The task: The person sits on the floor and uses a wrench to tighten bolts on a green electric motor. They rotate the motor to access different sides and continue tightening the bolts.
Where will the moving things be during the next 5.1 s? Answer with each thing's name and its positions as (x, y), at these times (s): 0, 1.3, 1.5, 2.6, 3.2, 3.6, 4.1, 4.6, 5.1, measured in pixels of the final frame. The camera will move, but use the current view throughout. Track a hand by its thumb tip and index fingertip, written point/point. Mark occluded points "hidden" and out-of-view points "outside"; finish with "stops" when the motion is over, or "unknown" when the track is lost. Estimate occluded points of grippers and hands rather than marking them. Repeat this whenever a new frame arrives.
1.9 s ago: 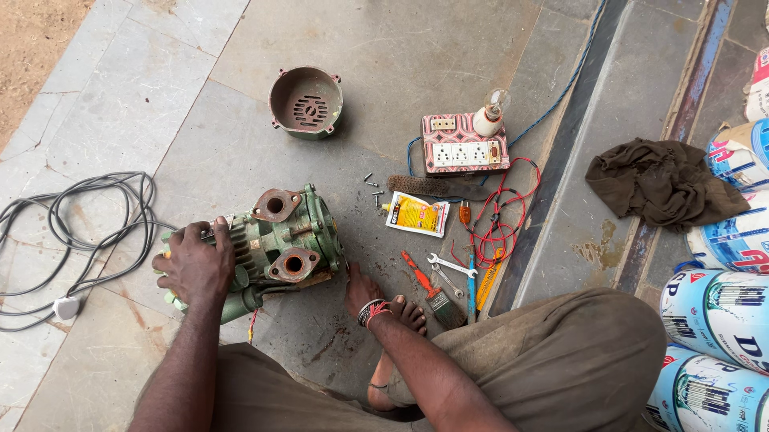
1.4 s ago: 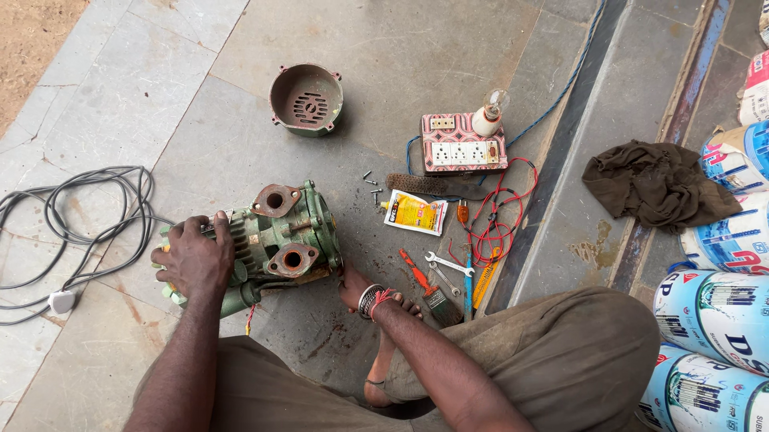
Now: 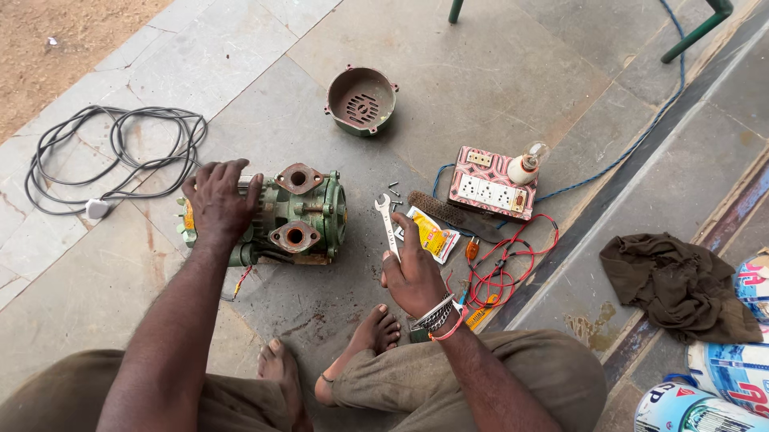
green electric pump motor: (264, 218) (230, 182) (229, 185) (225, 248) (235, 256) (240, 254) (233, 268) (238, 260) (234, 249)
large silver wrench: (390, 234) (282, 124) (268, 114) (268, 216) (269, 238) (295, 236) (345, 242) (336, 199) (322, 171)
left hand: (261, 178)/(246, 164) (171, 156)/(164, 162) (168, 157)/(160, 164) (181, 253)/(151, 238) (257, 234)/(242, 215) (254, 248)/(244, 223) (318, 291)/(296, 258) (323, 288)/(307, 266) (319, 269)/(299, 268)
right hand: (386, 252)/(389, 224) (259, 118)/(276, 117) (241, 124)/(261, 120) (237, 235)/(260, 243) (236, 263)/(260, 259) (275, 246)/(282, 252) (361, 236)/(341, 229) (334, 173)/(341, 191) (305, 140)/(326, 164)

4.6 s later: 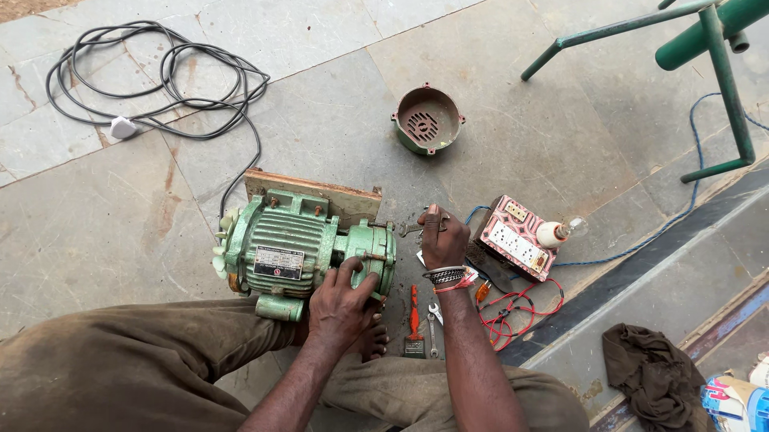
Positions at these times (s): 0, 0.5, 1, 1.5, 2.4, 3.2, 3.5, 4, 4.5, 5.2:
green electric pump motor: (306, 252) (302, 239) (304, 231) (300, 241) (299, 241) (303, 241) (303, 233) (301, 246) stops
large silver wrench: (421, 227) (397, 189) (398, 186) (410, 205) (395, 195) (394, 178) (390, 165) (415, 199) (396, 223) (390, 195)
left hand: (379, 304)/(372, 280) (379, 285)/(361, 278) (378, 278)/(363, 274) (375, 288)/(360, 283) (377, 290)/(362, 282) (379, 287)/(362, 285) (380, 279)/(363, 277) (378, 293)/(359, 289) stops
right hand: (433, 204)/(424, 219) (395, 157)/(401, 183) (389, 155)/(387, 177) (415, 177)/(412, 196) (397, 160)/(395, 174) (394, 149)/(391, 144) (386, 134)/(391, 135) (450, 152)/(434, 177) (404, 205)/(399, 224) (398, 152)/(399, 178)

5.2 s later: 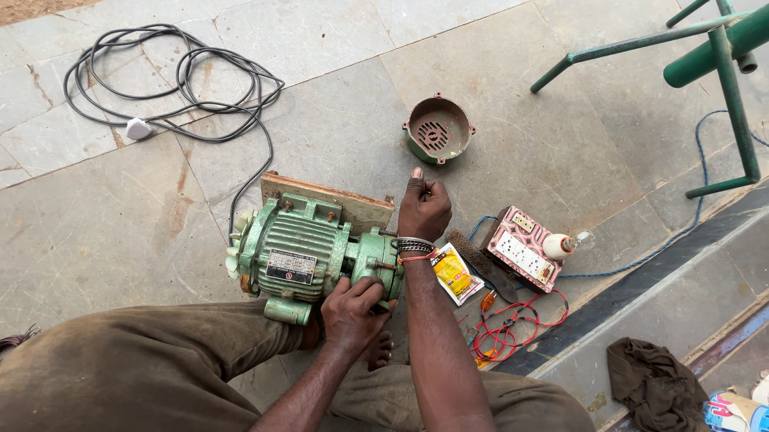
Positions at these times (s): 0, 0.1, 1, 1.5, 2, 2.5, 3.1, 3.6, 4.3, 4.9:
green electric pump motor: (316, 253) (316, 256) (324, 234) (310, 256) (304, 251) (309, 257) (312, 261) (311, 279) (298, 290) (298, 289)
large silver wrench: (408, 209) (411, 211) (413, 168) (429, 222) (410, 253) (413, 236) (416, 218) (436, 260) (408, 318) (411, 259)
left hand: (391, 305)/(378, 296) (391, 305)/(378, 297) (392, 292)/(378, 286) (386, 307)/(373, 299) (386, 306)/(373, 296) (383, 311)/(375, 298) (387, 308)/(377, 297) (386, 320)/(374, 311) stops
right hand: (418, 167)/(418, 192) (416, 168)/(418, 191) (417, 128)/(416, 144) (467, 180)/(449, 208) (427, 240)/(420, 260) (433, 199)/(414, 230) (431, 177)/(419, 209) (466, 230)/(451, 258) (427, 314)/(422, 327) (440, 220)/(423, 255)

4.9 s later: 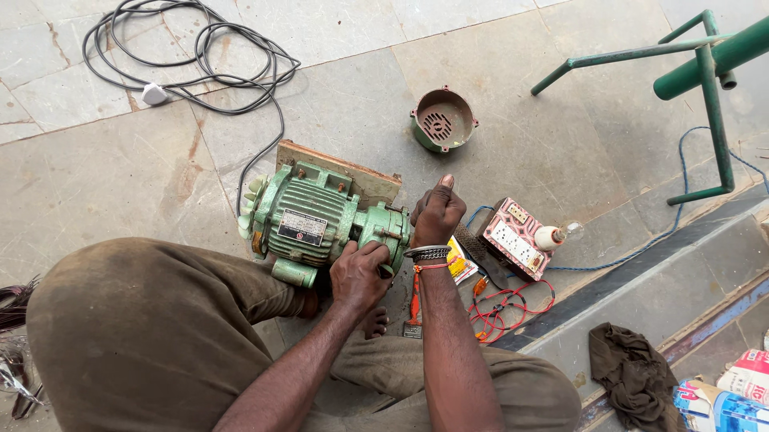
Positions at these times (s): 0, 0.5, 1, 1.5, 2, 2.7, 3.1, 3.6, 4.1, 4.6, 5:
green electric pump motor: (323, 222) (332, 221) (337, 230) (366, 209) (397, 182) (401, 136) (395, 154) (404, 197) (369, 168) (335, 139) (321, 166)
large silver wrench: (422, 212) (429, 182) (466, 255) (468, 272) (463, 238) (468, 236) (471, 235) (504, 289) (411, 252) (365, 177) (361, 192)
left hand: (390, 272)/(383, 263) (391, 268)/(387, 260) (389, 279)/(387, 270) (411, 257)/(407, 242) (445, 206)/(430, 185) (449, 155)/(432, 138) (444, 153)/(440, 120) (480, 287)/(463, 291) (380, 219)/(370, 185) (334, 175)/(328, 142) (324, 192)/(324, 161)
right hand: (451, 177)/(433, 210) (451, 145)/(441, 170) (492, 202)/(493, 224) (468, 251)/(466, 260) (455, 227)/(453, 234) (461, 201)/(459, 206) (468, 218)/(465, 223) (563, 272)/(549, 277) (410, 258)/(413, 256) (362, 187)/(372, 163) (372, 190)/(368, 179)

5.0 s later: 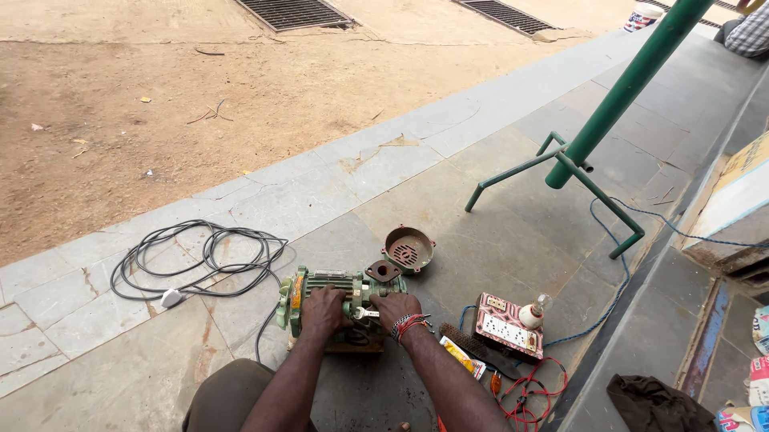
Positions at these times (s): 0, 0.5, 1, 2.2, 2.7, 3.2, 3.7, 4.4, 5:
green electric pump motor: (341, 301) (334, 324) (348, 326) (351, 296) (351, 299) (345, 303) (346, 308) (350, 300) (350, 311)
large silver wrench: (376, 314) (372, 331) (412, 345) (430, 314) (435, 318) (413, 297) (418, 286) (420, 275) (447, 308)
left hand: (348, 322)/(342, 297) (347, 347)/(333, 327) (355, 357)/(342, 323) (405, 306)/(408, 294) (403, 308)/(406, 296) (401, 310)/(403, 293) (410, 301)/(409, 298) (417, 298)/(410, 291) (415, 324)/(412, 292)
right hand: (384, 310)/(378, 302) (380, 328)/(374, 318) (411, 355)/(412, 335) (421, 304)/(414, 305) (435, 323)/(433, 316) (413, 295)/(410, 288) (420, 279)/(416, 277) (422, 263)/(417, 266) (468, 304)/(459, 319)

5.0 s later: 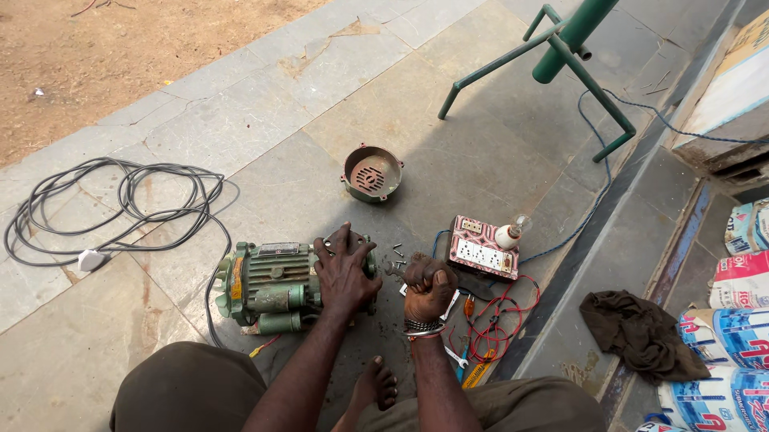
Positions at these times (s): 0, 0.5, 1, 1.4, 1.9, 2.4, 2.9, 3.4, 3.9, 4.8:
green electric pump motor: (297, 283) (296, 268) (292, 260) (291, 259) (292, 260) (292, 275) (287, 277) (290, 283) (299, 281) (299, 276)
large silver wrench: (412, 274) (375, 206) (365, 188) (364, 187) (365, 185) (386, 255) (369, 277) (391, 289) (408, 288) (383, 287)
left hand: (378, 285)/(372, 247) (375, 263)/(350, 213) (377, 247)/(352, 217) (375, 248)/(352, 221) (373, 258)/(356, 220) (365, 278)/(369, 257) (360, 280)/(366, 260) (364, 283)/(367, 262) (373, 282)/(373, 253) (377, 284)/(376, 258)
right hand: (438, 270)/(427, 284) (382, 177)/(377, 196) (366, 150)/(363, 176) (366, 149)/(359, 173) (370, 147)/(365, 168) (415, 237)/(409, 259) (387, 281)/(383, 296) (399, 288)/(387, 282) (409, 306)/(408, 278) (382, 291)/(379, 281)

